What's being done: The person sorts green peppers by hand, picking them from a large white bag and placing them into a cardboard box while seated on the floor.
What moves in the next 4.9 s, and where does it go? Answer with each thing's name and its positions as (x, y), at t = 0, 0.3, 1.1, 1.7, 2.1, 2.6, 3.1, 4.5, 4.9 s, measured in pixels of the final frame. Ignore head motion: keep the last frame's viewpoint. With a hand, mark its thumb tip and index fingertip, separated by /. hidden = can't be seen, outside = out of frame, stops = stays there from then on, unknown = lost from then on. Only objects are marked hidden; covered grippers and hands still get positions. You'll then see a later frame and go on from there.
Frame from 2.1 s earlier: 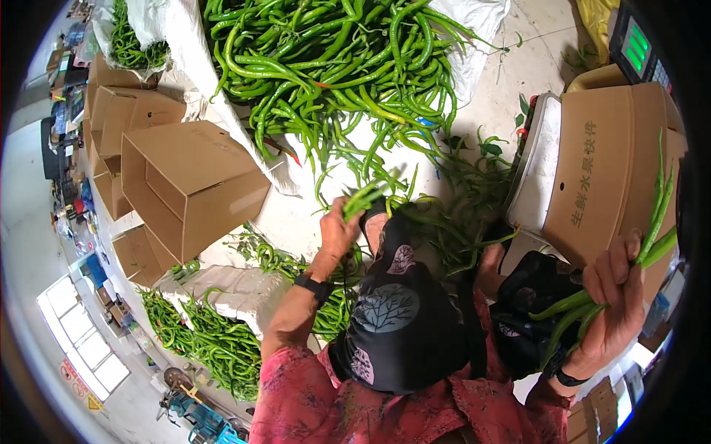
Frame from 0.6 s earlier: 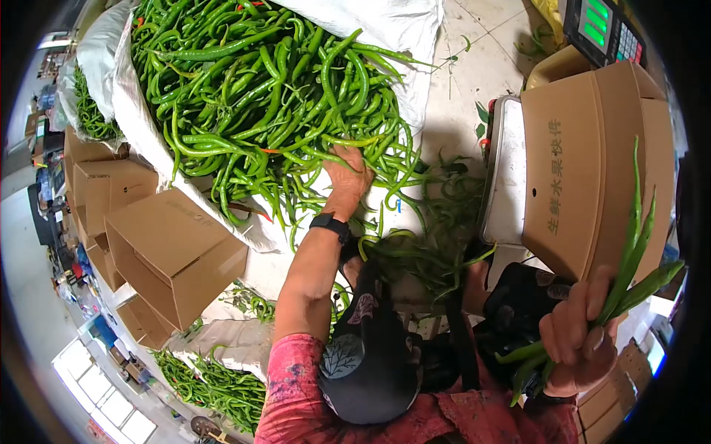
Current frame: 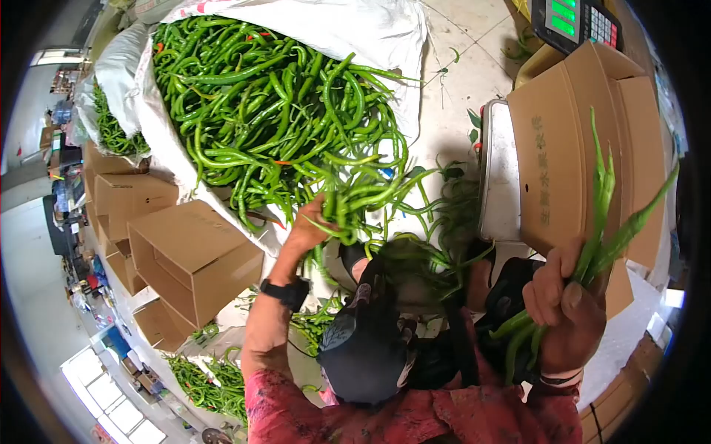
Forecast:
bunch of green peppers: (583, 266) (548, 293) (531, 297) (564, 291) (555, 318) (569, 359) (606, 345) hidden (652, 278)
large bunch of green peppers: (350, 202) (255, 221) (152, 335) (311, 338) (324, 344) (312, 357) (332, 345) (376, 321) (356, 374)
left hand: (342, 225)/(335, 198) (265, 243)/(268, 231) (171, 386)/(169, 250) (329, 372)/(347, 287) (351, 379)/(363, 288) (337, 388)/(348, 301) (351, 385)/(346, 286) (379, 362)/(390, 285) (387, 412)/(392, 315)
right hand: (580, 288)/(568, 261) (563, 298)/(532, 264) (541, 356)/(518, 276) (572, 332)/(561, 287) (556, 367)/(541, 334) (599, 377)/(578, 340) (648, 335)/(635, 318) unknown

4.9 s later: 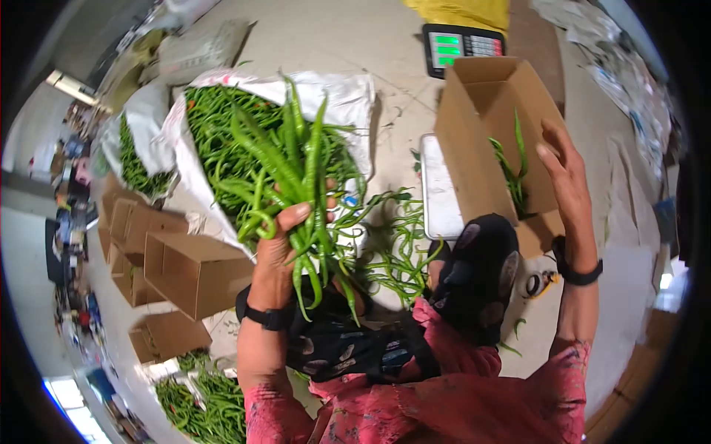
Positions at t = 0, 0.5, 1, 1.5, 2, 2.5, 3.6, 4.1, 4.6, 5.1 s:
large bunch of green peppers: (294, 189) (301, 201) (275, 203) (291, 206) (245, 205) (261, 200) (303, 205) (303, 207) (287, 198) (287, 200)
pair of long green peppers: hidden hidden hidden (350, 180) (385, 165) (406, 167) (540, 105) (441, 207) (447, 192) (463, 203)
left hand: (307, 206)/(312, 172) (316, 219)/(316, 185) (275, 205)/(306, 187) (306, 209)/(305, 184) (241, 196)/(246, 173) (268, 200)/(275, 174) (310, 216)/(315, 178) (314, 216)/(316, 178) (303, 219)/(307, 178) (302, 220)/(307, 177)
right hand: (541, 145)/(540, 127) (321, 195)/(326, 187) (387, 248)/(386, 234) (337, 185)/(333, 181) (388, 161)/(374, 152) (399, 158)/(396, 158) (516, 113)/(531, 114) (426, 229)/(448, 201) (438, 204)/(406, 210) (460, 201)/(420, 204)

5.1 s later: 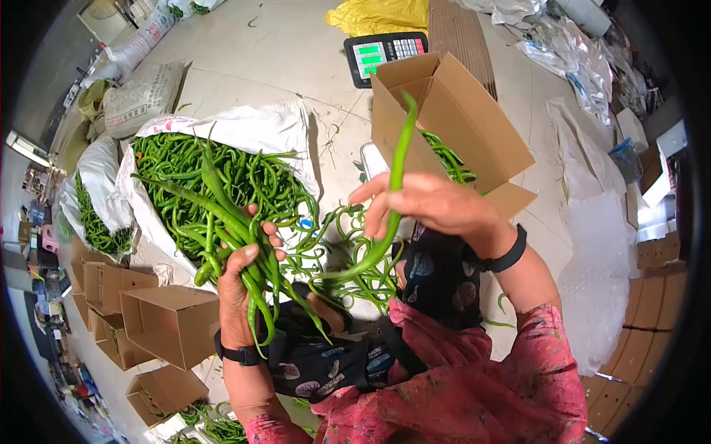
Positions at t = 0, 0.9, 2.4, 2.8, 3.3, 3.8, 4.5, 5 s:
large bunch of green peppers: (239, 233) (251, 244) (252, 243) (249, 254) (236, 260) (244, 259) (243, 258) (259, 245)
small bunch of green peppers: hidden hidden (306, 197) (341, 209) (319, 198) (349, 185) (349, 216) (307, 218)
left hand: (255, 249)/(253, 208) (257, 242)/(266, 209) (278, 246)/(269, 220) (284, 269)/(288, 245) (264, 263)/(271, 235) (248, 247)/(267, 213) (243, 237)/(266, 217) (259, 236)/(260, 213)
right hand: (388, 199)/(356, 211) (274, 255)/(280, 263) (283, 231)/(280, 228) (333, 237)/(331, 243) (312, 211)/(294, 208) (342, 204)/(338, 200) (333, 263)/(338, 261) (293, 229)/(294, 241)

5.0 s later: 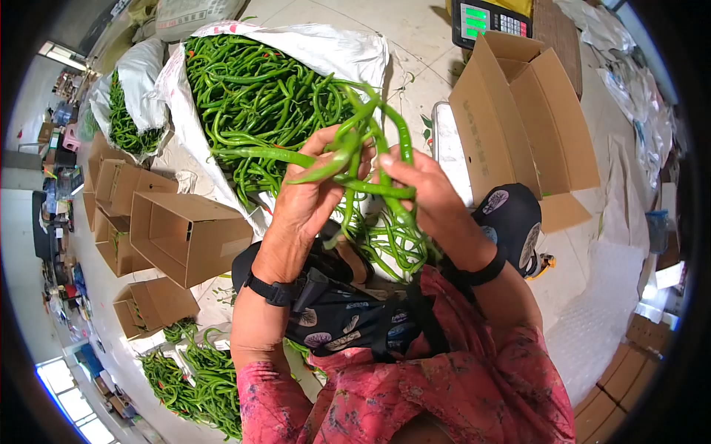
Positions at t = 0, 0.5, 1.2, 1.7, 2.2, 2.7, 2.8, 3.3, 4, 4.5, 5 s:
large bunch of green peppers: (339, 164) (353, 169) (345, 190) (371, 192) (358, 178) (366, 181) (384, 205) hidden hidden hidden hidden
small bunch of green peppers: (404, 150) (438, 144) (496, 185) (442, 226) (438, 195) (509, 161) (565, 157) hidden hidden hidden hidden
left hand: (344, 153)/(349, 128) (367, 168)/(367, 144) (371, 181)/(379, 138) (393, 183)/(394, 127) (363, 155)/(367, 143) (371, 166)/(376, 157) (389, 188)/(387, 183) (275, 176)/(278, 166) (370, 207)/(368, 184) (316, 207)/(312, 187) (322, 163)/(315, 140)
right hand: (386, 157)/(379, 172) (420, 159)/(401, 145) (482, 192)/(480, 195) (427, 228)/(416, 231) (428, 208)/(420, 203) (516, 183)/(492, 175) (568, 153)/(550, 142) (553, 195)/(555, 167) (388, 211)/(384, 211) (377, 213)/(373, 215) (372, 217)/(369, 218)

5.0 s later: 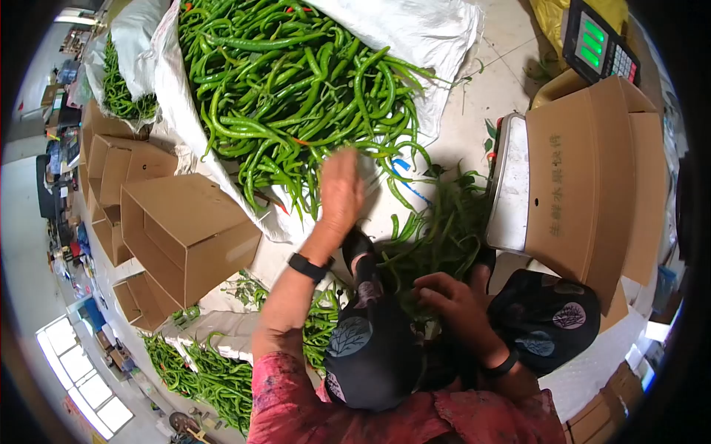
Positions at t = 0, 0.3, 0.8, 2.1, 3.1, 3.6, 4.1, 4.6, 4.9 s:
large bunch of green peppers: hidden (351, 103) (357, 100) (158, 212) (456, 383) (397, 386) (438, 363) (381, 352) (387, 344)
bunch of curved green peppers: hidden hidden hidden hidden (535, 351) (585, 323) (497, 330) (573, 347) hidden
left hand: (361, 180)/(354, 149) (396, 133)/(362, 97) (376, 120)/(365, 103) (149, 265)/(170, 105) (466, 382)/(463, 313) (407, 370)/(431, 303) (456, 347)/(457, 327) (390, 330)/(396, 280) (399, 332)/(402, 278)
right hand: (424, 293)/(417, 285) (423, 294)/(416, 285) (424, 290)/(417, 283) (441, 329)/(426, 315) (511, 368)/(499, 348) (569, 341)/(552, 323) (467, 353)/(460, 328) (584, 358)/(580, 311) unknown

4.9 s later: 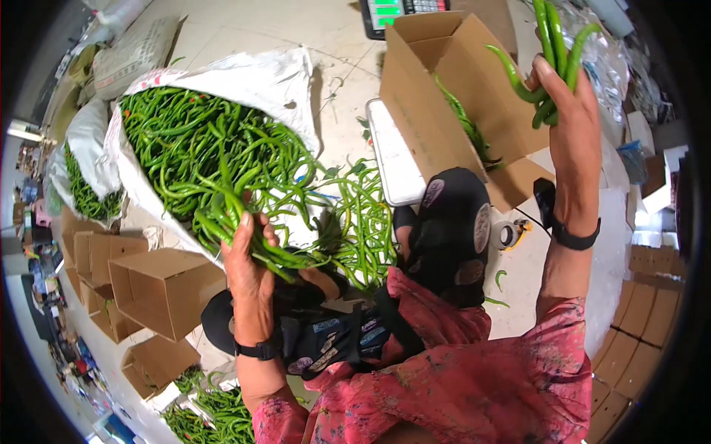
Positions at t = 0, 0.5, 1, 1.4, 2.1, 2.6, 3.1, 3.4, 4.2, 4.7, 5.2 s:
large bunch of green peppers: (239, 222) (261, 211) (261, 212) (264, 209) (265, 211) (267, 218) (269, 227) (261, 223) (261, 227) (257, 229) (272, 213)
bunch of curved green peppers: (550, 72) (503, 105) (514, 95) (509, 75) (505, 73) (516, 73) hidden hidden hidden hidden hidden
three long green peppers: hidden hidden hidden hidden hidden hidden hidden (300, 247) (309, 187) (314, 173) (332, 167)
left hand: (246, 216)/(249, 197) (266, 210)/(266, 189) (267, 211)/(268, 190) (271, 211)/(270, 191) (274, 210)/(271, 192) (271, 213)/(270, 191) (254, 222)/(275, 187) (270, 222)/(277, 203) (268, 220)/(311, 223) (273, 219)/(305, 219) (291, 232)/(290, 211)
right hand: (547, 63)/(534, 62) (522, 107)/(480, 78) (534, 88)/(489, 55) (519, 68)/(502, 44) (497, 62)/(486, 55) (503, 60)/(493, 61) (326, 266)/(318, 247) (305, 271)/(294, 270) (293, 209)/(287, 206) (291, 201)/(297, 197) (317, 192)/(323, 197)

